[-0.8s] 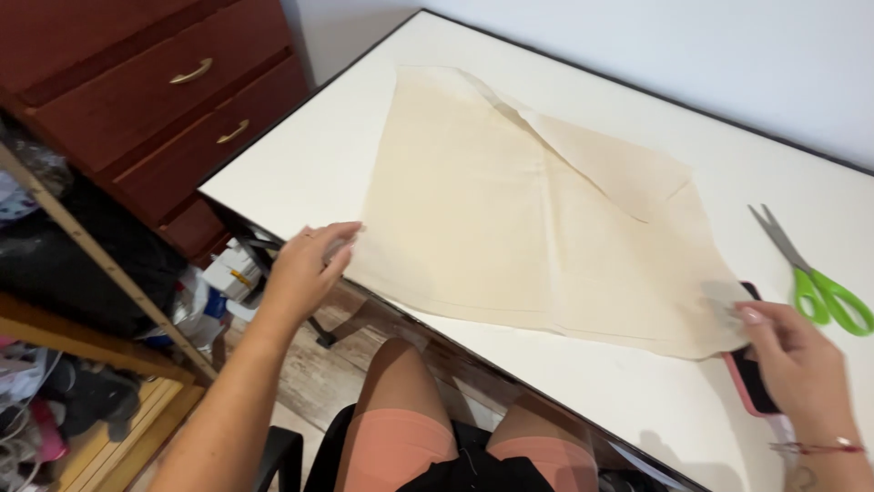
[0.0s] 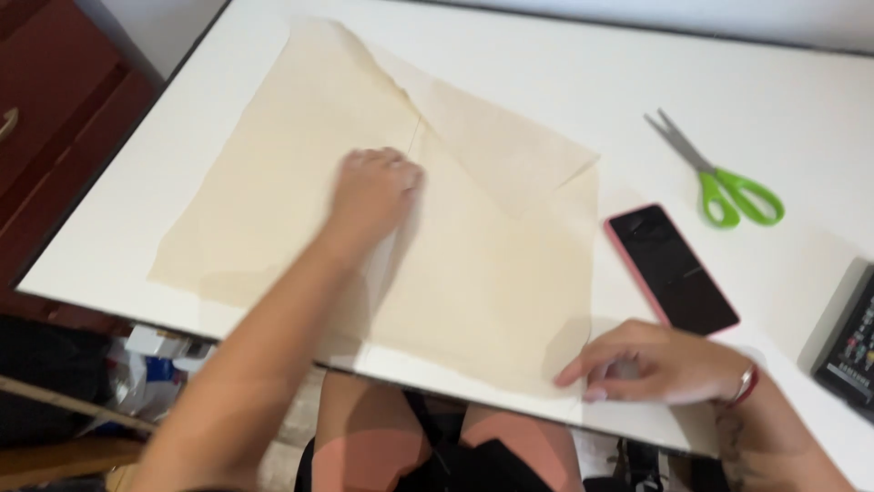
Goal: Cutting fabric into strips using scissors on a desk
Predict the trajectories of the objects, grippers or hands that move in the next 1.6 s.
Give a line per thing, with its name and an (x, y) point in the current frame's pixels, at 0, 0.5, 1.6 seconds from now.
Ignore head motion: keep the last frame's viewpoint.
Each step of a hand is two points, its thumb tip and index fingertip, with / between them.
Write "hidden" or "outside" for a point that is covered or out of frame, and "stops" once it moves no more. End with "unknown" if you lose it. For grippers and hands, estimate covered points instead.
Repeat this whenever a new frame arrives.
beige fabric sheet: (403, 219) (417, 193) (406, 201)
left hand: (409, 188)/(414, 178) (566, 103)/(545, 63) (577, 465)/(605, 415)
right hand: (589, 397)/(560, 384) (576, 403)/(551, 398) (637, 277)/(657, 225)

